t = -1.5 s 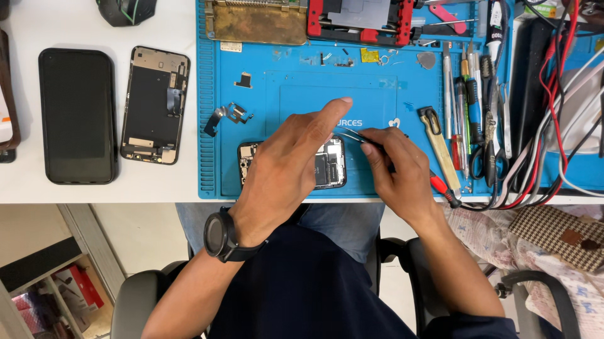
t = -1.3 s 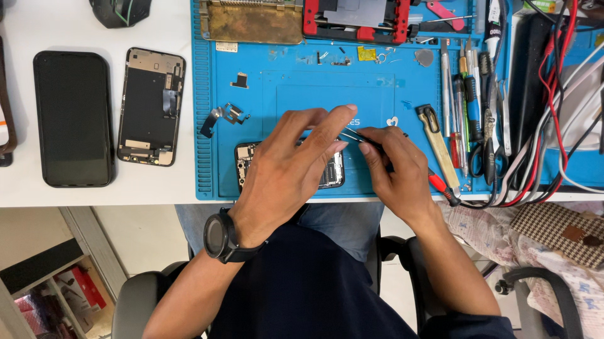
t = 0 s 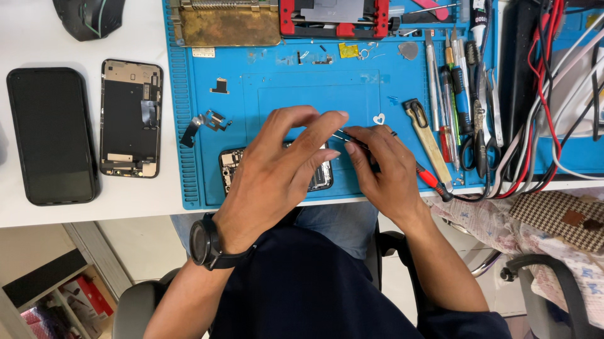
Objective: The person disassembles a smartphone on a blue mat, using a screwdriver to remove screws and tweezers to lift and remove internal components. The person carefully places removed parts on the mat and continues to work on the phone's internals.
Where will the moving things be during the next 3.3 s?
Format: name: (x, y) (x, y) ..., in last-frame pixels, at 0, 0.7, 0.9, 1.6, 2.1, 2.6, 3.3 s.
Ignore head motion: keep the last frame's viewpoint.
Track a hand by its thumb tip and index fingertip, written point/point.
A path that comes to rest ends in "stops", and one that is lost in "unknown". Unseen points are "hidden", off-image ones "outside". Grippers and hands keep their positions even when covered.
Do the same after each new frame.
red-capped precision screwdriver: hidden hidden hidden (262, 190) (291, 218) (295, 220) (400, 164)
black metal-tipped tweezers: (357, 142) (352, 140) (356, 143) (373, 162) hidden hidden (363, 161)
left hand: (318, 148)/(339, 118) (299, 134)/(326, 114) (297, 136)/(325, 115) (272, 198)/(228, 160) (294, 233)/(286, 198) (297, 236)/(292, 204) (295, 193)/(271, 134)
right hand: (349, 146)/(347, 131) (348, 146)/(348, 130) (352, 147)/(351, 132) (368, 169)/(375, 146) (333, 150)/(311, 142) (333, 177)/(322, 161) (368, 172)/(374, 163)

